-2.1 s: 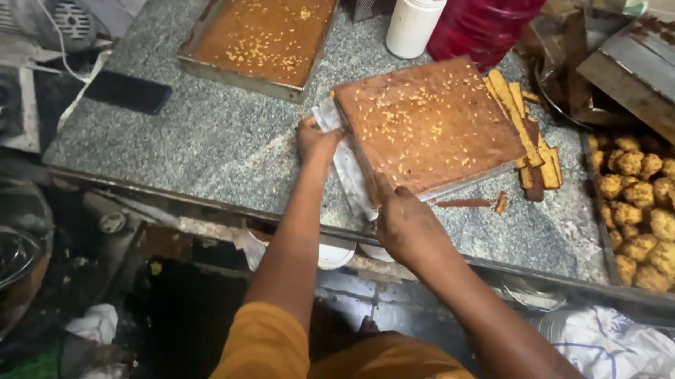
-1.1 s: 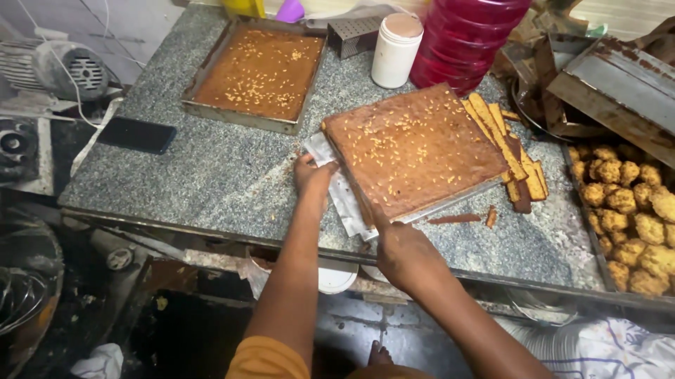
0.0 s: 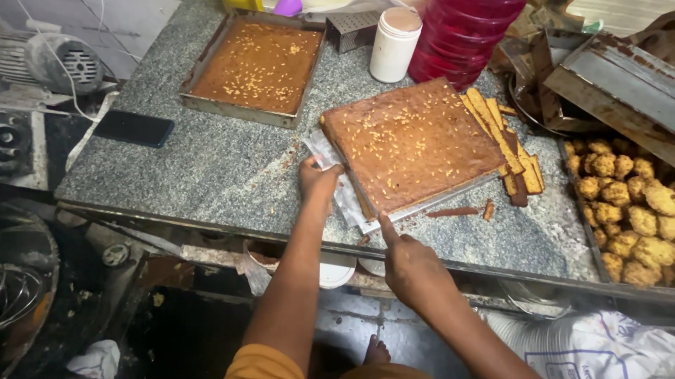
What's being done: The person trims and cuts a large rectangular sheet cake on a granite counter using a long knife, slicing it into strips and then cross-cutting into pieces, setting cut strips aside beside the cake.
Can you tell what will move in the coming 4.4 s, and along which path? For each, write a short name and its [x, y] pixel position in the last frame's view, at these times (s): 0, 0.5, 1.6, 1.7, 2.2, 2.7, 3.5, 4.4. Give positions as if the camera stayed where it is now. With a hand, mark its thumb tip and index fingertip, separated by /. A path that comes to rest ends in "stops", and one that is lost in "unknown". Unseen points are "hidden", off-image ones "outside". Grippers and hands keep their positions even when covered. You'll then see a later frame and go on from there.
long knife with wooden handle: [368, 204] [364, 198] [359, 200] [363, 204] [372, 218] [368, 214] [351, 204] [431, 198]
strip of white parchment paper: [340, 183] [337, 180] [335, 181] [336, 182] [339, 182] [338, 183] [296, 185] [260, 173]
left hand: [344, 166]/[331, 154] [340, 167]/[319, 156] [346, 180]/[325, 169] [345, 181]/[322, 168] [356, 197]/[331, 182] [351, 200]/[327, 185] [309, 190]/[283, 181] [375, 227]/[358, 206]
right hand: [391, 255]/[385, 211] [390, 252]/[382, 205] [378, 255]/[375, 210] [381, 259]/[378, 214] [392, 275]/[386, 232] [389, 265]/[381, 223] [367, 254]/[360, 218] [430, 265]/[444, 229]

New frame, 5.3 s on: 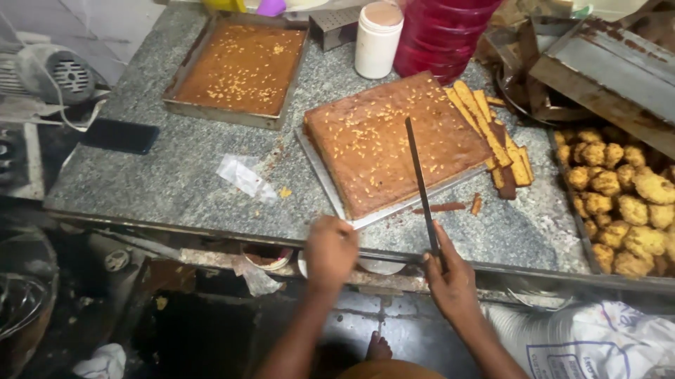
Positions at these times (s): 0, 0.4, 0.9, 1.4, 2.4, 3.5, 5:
long knife with wooden handle: [423, 194] [500, 186] [455, 175] [459, 135] [496, 159] [489, 151] [399, 122]
small rectangular cake scrap: hidden hidden hidden hidden [312, 184] [278, 163] [278, 163]
left hand: [350, 230]/[346, 233] [284, 171]/[280, 142] [299, 123]/[291, 130] [311, 173]/[320, 186] [313, 196]/[309, 189] [392, 140]/[373, 112] [388, 96]/[386, 70]
right hand: [428, 257]/[440, 221] [458, 223]/[459, 215] [412, 223]/[418, 210] [440, 177]/[441, 165] [484, 215]/[482, 195] [478, 195]/[475, 183] [395, 162]/[405, 131]

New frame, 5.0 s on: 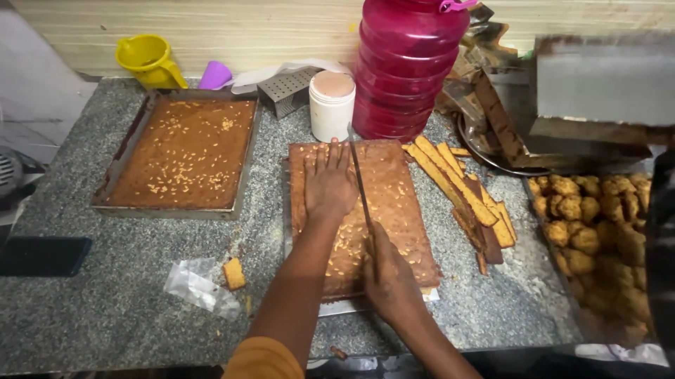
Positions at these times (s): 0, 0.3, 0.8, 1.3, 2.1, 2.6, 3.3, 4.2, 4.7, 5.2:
right hand: [368, 258]/[374, 220] [370, 269]/[377, 226] [372, 263]/[379, 223] [368, 262]/[376, 224] [366, 262]/[373, 228] [364, 261]/[372, 224] [363, 276]/[374, 234] [365, 261]/[372, 226] stops

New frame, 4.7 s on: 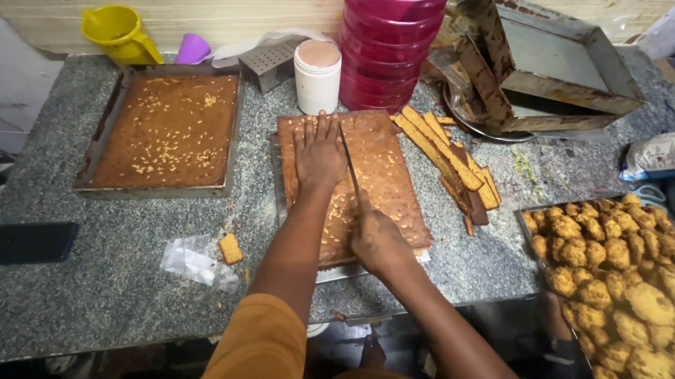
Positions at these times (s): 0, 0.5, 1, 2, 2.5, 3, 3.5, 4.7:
long knife with wooden handle: [355, 184] [354, 183] [355, 189] [358, 201] [360, 207] [362, 204] [362, 212] [368, 234]
left hand: [338, 139]/[332, 114] [337, 139]/[332, 114] [338, 141]/[331, 115] [339, 140]/[332, 114] [339, 141]/[333, 113] [348, 169]/[339, 142] [346, 167]/[339, 140] [337, 190]/[347, 184]
right hand: [363, 223]/[367, 190] [360, 224]/[364, 190] [360, 231]/[365, 196] [365, 240]/[369, 208] [366, 246]/[372, 215] [366, 238]/[370, 206] [372, 248]/[373, 217] [379, 280]/[382, 238]

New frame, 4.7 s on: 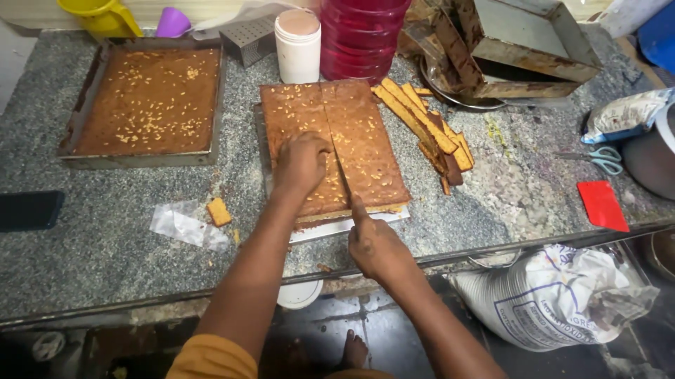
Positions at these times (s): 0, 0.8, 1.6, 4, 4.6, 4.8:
long knife with wooden handle: [348, 191] [350, 196] [350, 207] [455, 295] [445, 200] [434, 187]
left hand: [320, 155]/[329, 149] [332, 156]/[325, 129] [347, 164]/[339, 136] [349, 170]/[340, 142] [270, 96]/[244, 88] [260, 90]/[252, 91]
right hand: [358, 230]/[361, 195] [360, 236]/[364, 199] [358, 248]/[362, 210] outside [391, 249]/[398, 240] [381, 255]/[394, 232]

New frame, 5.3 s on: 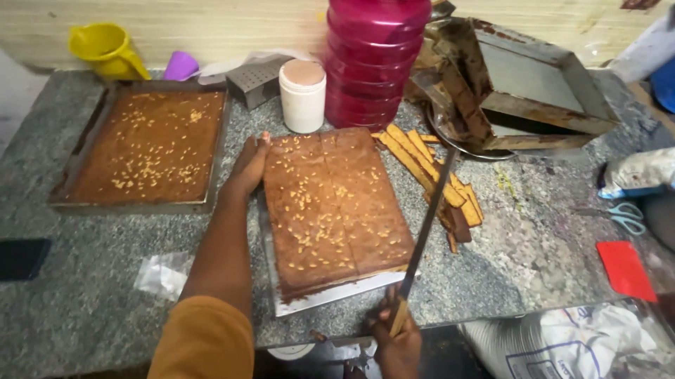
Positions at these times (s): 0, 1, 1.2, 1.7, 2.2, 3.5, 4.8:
nut-topped sheet cake on silver board: [334, 208] [343, 197] stops
long knife with wooden handle: [421, 241] [457, 128] [477, 141] [476, 189] [445, 213] [419, 253] [453, 267]
left hand: [268, 133]/[259, 137] [287, 252]/[226, 241] [358, 301]/[334, 261] [408, 303]/[397, 268] [406, 300]/[404, 271] [398, 249]/[416, 205] [431, 305]/[429, 276]
right hand: [372, 325]/[386, 297] [429, 202]/[433, 191] [449, 224]/[452, 212] [442, 274]/[445, 259] [438, 278]/[443, 261] [415, 297]/[424, 299] [455, 341]/[464, 332]

